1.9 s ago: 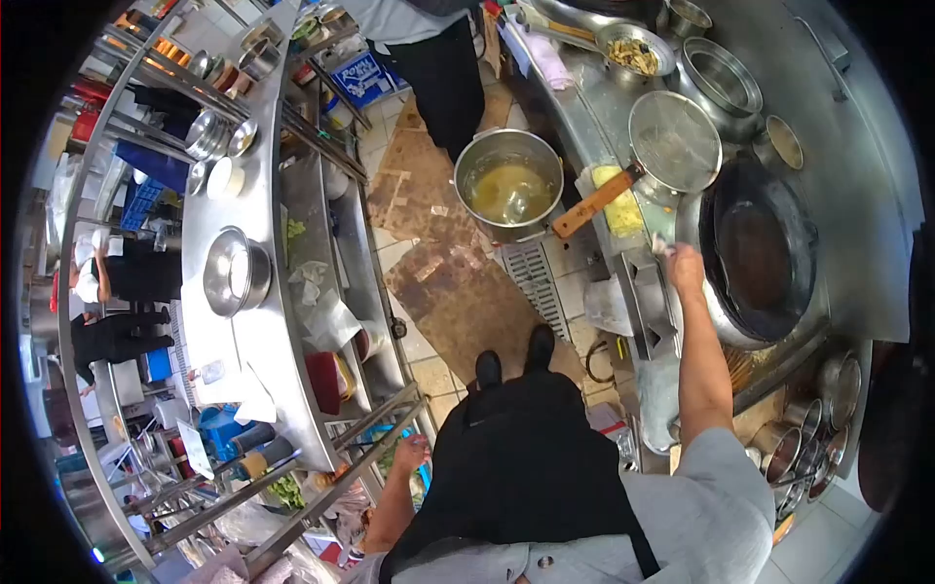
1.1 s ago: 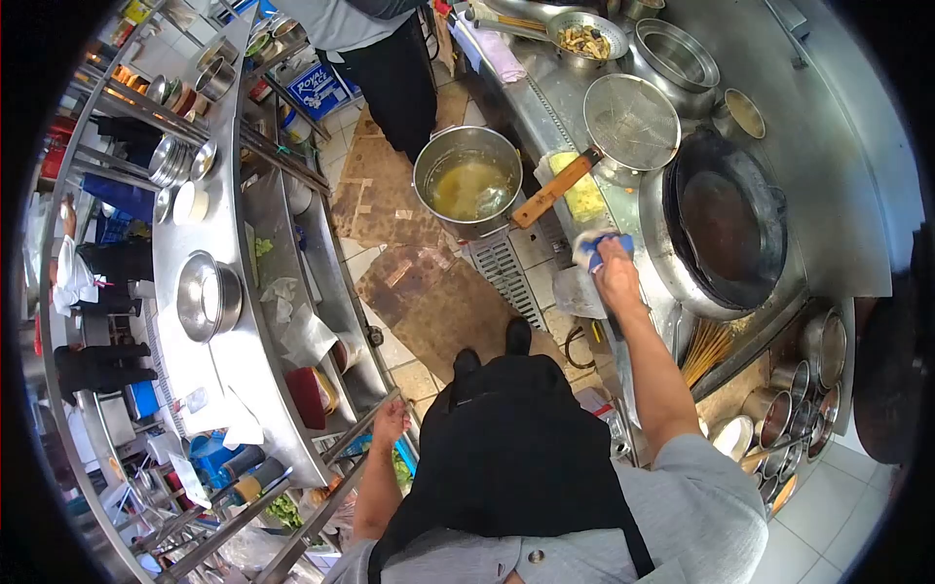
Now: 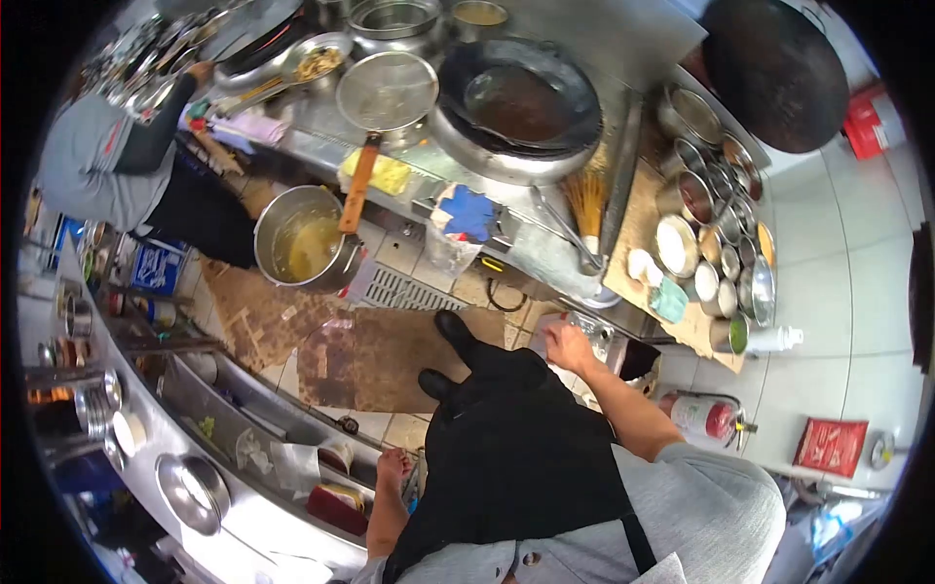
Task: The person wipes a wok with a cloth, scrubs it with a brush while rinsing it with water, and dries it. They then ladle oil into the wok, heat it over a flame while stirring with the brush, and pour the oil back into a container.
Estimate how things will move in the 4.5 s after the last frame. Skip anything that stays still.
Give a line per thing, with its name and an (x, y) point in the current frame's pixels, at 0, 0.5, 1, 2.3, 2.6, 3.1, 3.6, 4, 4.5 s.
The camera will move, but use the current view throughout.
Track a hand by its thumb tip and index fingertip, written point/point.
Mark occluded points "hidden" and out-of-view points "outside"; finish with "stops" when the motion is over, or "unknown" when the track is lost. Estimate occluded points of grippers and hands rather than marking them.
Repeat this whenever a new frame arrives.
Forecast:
white cloth: (643, 267) (643, 267) (653, 266) (463, 538) (438, 521) (441, 488) (450, 271) (466, 136) (471, 139)
left hand: (398, 449)/(399, 456) (391, 401)/(393, 405) (462, 360)/(456, 351) (476, 533)/(466, 541) (451, 515)/(436, 524) (458, 481)/(440, 495) (449, 246)/(456, 259) (459, 109)/(476, 130) (483, 111)/(483, 132)
right hand: (549, 338)/(543, 330) (648, 291)/(665, 271) (655, 280)/(667, 262) (485, 288)/(498, 266) (491, 292)/(498, 266) (513, 306)/(511, 287) (610, 388)/(613, 383) (584, 413)/(581, 417) (534, 421)/(529, 419)

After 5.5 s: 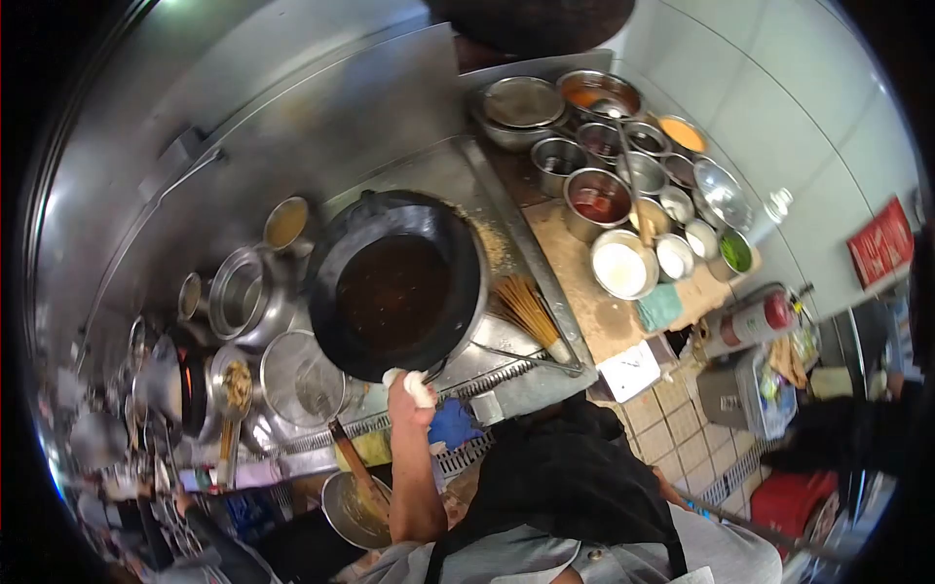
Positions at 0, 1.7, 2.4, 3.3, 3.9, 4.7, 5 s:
black wok: (393, 286) (471, 112) (472, 101) (461, 104) (411, 278) (379, 287) (380, 288)
white cloth: (413, 387) (485, 123) (486, 78) (446, 98) (425, 378) (392, 380) (397, 377)
long metal ladle: (630, 172) (630, 172) (630, 172) (630, 172) (635, 160) (233, 171) (177, 191)
left hand: (406, 370)/(408, 370) (481, 103)/(486, 110) (480, 61)/(489, 69) (442, 77)/(439, 83) (409, 362)/(419, 362) (387, 370)/(394, 368) (393, 367)/(399, 367)
right hand: (628, 473)/(628, 471) (665, 386)/(666, 386) (659, 389)/(655, 392) (689, 248)/(686, 247) (640, 198)/(647, 181) (256, 210)/(254, 195) (193, 215)/(194, 208)

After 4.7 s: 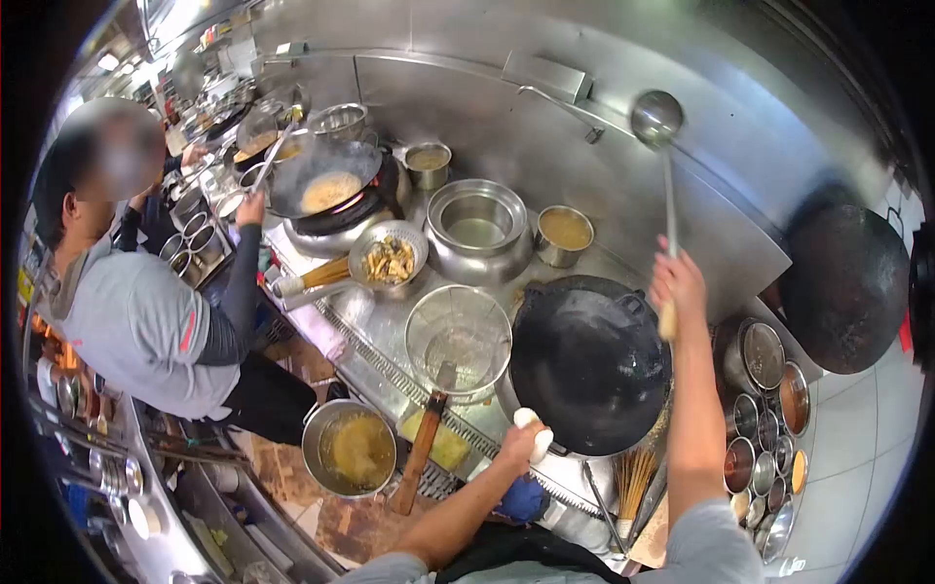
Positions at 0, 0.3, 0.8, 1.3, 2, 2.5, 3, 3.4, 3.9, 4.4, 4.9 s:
black wok: (590, 365) (587, 364) (588, 362) (587, 366) (558, 346) (543, 344) (577, 363) (583, 365) (595, 371) (590, 370) (587, 360)
white cloth: (535, 434) (538, 434) (537, 432) (537, 432) (544, 425) (545, 423) (546, 422) (544, 426) (543, 433) (543, 432) (380, 462)
long metal ladle: (668, 204) (585, 123) (596, 179) (583, 188) (509, 239) (506, 247) (504, 256) (548, 312) (642, 468) (638, 478) (535, 298)
metal swivel faucet: (558, 105) (554, 99) (555, 148) (562, 156) stops
left hand: (543, 425)/(545, 428) (545, 427)/(546, 430) (546, 424)/(547, 426) (545, 422)/(546, 423) (551, 416)/(549, 420) (562, 409)/(555, 410) (553, 416)/(538, 422) (549, 416)/(550, 420) (551, 419)/(553, 422) (548, 419)/(551, 425) (384, 452)/(395, 453)
right hand: (663, 261)/(662, 241) (584, 160)/(587, 157) (613, 242)/(611, 238) (601, 257)/(598, 240) (517, 261)/(517, 263) (470, 260)/(468, 262) (528, 255)/(511, 258) (575, 326)/(553, 328) (670, 496)/(654, 492) (657, 533)/(649, 518) (557, 372)/(567, 342)

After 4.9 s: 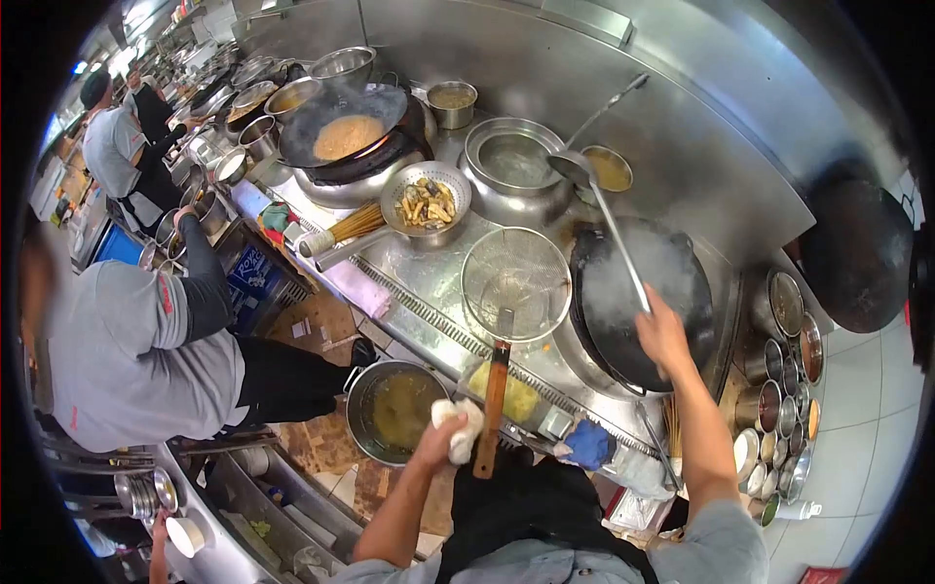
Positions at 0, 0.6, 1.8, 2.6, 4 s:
white cloth: (459, 428) (465, 442) (490, 430) (460, 409) (519, 460)
long metal ladle: (614, 241) (539, 190) (661, 355) (672, 375) (518, 358)
mesh strainer with wooden handle: (516, 288) (495, 292) (513, 284) stops
left hand: (464, 416)/(472, 414) (477, 433)/(479, 436) (500, 427)/(505, 431) (468, 403)/(472, 400) (527, 453)/(525, 447)
right hand: (641, 316)/(647, 286) (542, 188)/(536, 192) (696, 422)/(675, 410) (670, 424)/(664, 419) (663, 465)/(698, 455)

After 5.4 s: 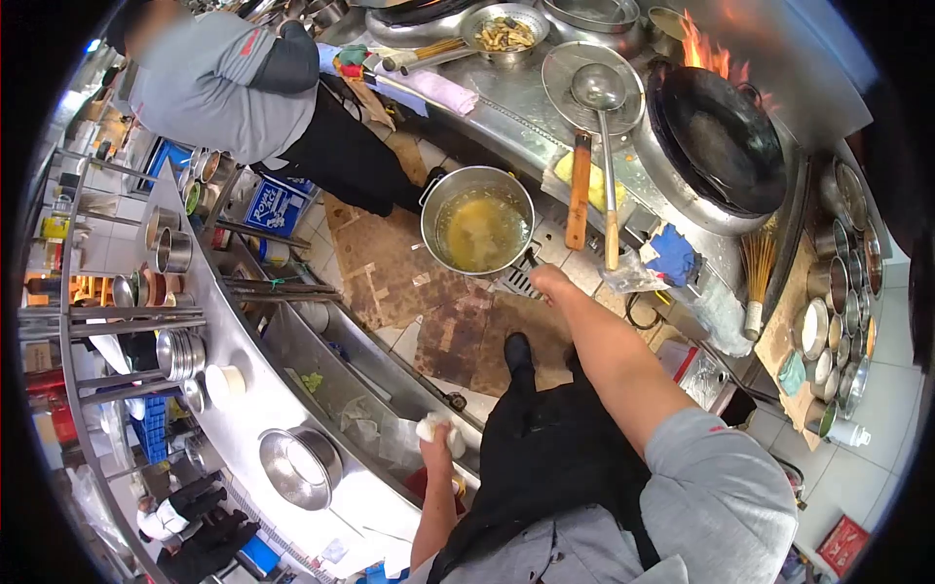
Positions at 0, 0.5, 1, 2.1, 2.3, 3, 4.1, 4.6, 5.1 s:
white cloth: (440, 434) (462, 402) (658, 272) (700, 189) stops
bamboo wok brush: (757, 277) (757, 277) (757, 277) (692, 141) (712, 98) (817, 161) (759, 277) (806, 185) (762, 276)
left hand: (446, 423)/(442, 418) (469, 391)/(465, 386) (664, 257)/(658, 258) (709, 182)/(706, 183) stops
right hand: (533, 278)/(535, 285) (649, 336)/(650, 331) (747, 315)/(767, 301) (725, 152)/(724, 142) (738, 129)/(743, 120) (843, 182)/(839, 181) (772, 307)/(773, 300) (819, 213)/(816, 213) (772, 304)/(771, 296)

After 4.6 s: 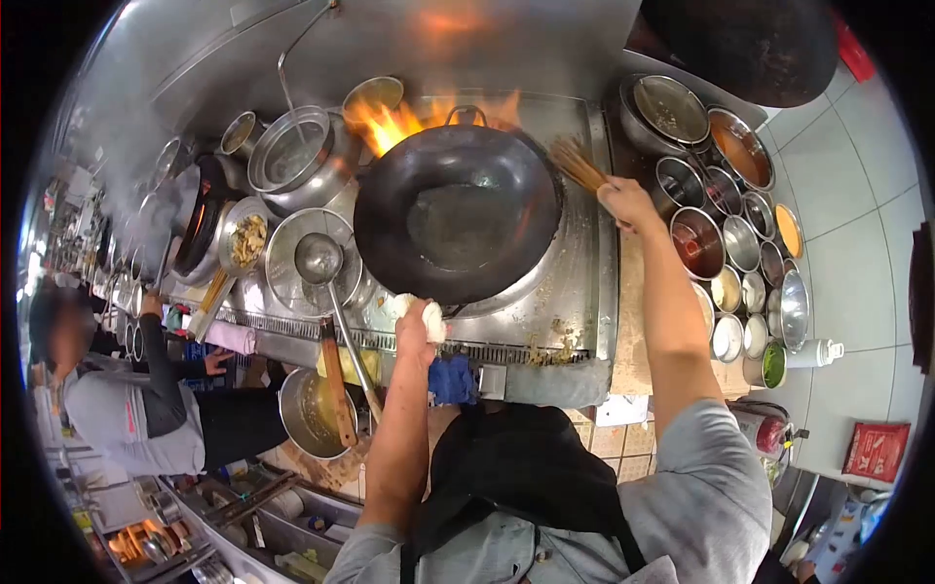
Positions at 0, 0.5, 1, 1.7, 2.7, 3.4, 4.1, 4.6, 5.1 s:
black wok: (457, 215) (452, 218) (437, 235) (444, 237) (488, 214) (442, 250) (432, 231) (415, 228) (415, 228)
white cloth: (418, 317) (422, 314) (412, 340) (403, 359) (420, 351) (415, 356) (411, 319) (316, 432) (308, 406)
long metal ladle: (342, 321) (342, 321) (342, 321) (342, 321) (342, 321) (342, 321) (342, 321) (330, 265) (277, 191)
bamboo wok brush: (583, 169) (552, 348) (587, 328) (487, 317) (495, 317) (593, 319) (562, 326) (562, 326) hidden
mesh strainer with wooden handle: (316, 266) (316, 266) (316, 266) (316, 266) (316, 266) (316, 266) (316, 266) (316, 266) (284, 269)
left hand: (426, 300)/(430, 300) (426, 298)/(431, 297) (419, 326)/(417, 314) (415, 350)/(401, 336) (442, 353)/(404, 329) (422, 343)/(418, 333) (405, 304)/(413, 307) (303, 417)/(323, 408) (303, 393)/(314, 393)
right hand: (609, 199)/(613, 193) (577, 373)/(582, 353) (611, 364)/(618, 341) (526, 376)/(532, 341) (530, 360)/(517, 344) (595, 362)/(607, 336) (418, 443)/(413, 436) (345, 361)/(345, 351) (257, 223)/(260, 222)

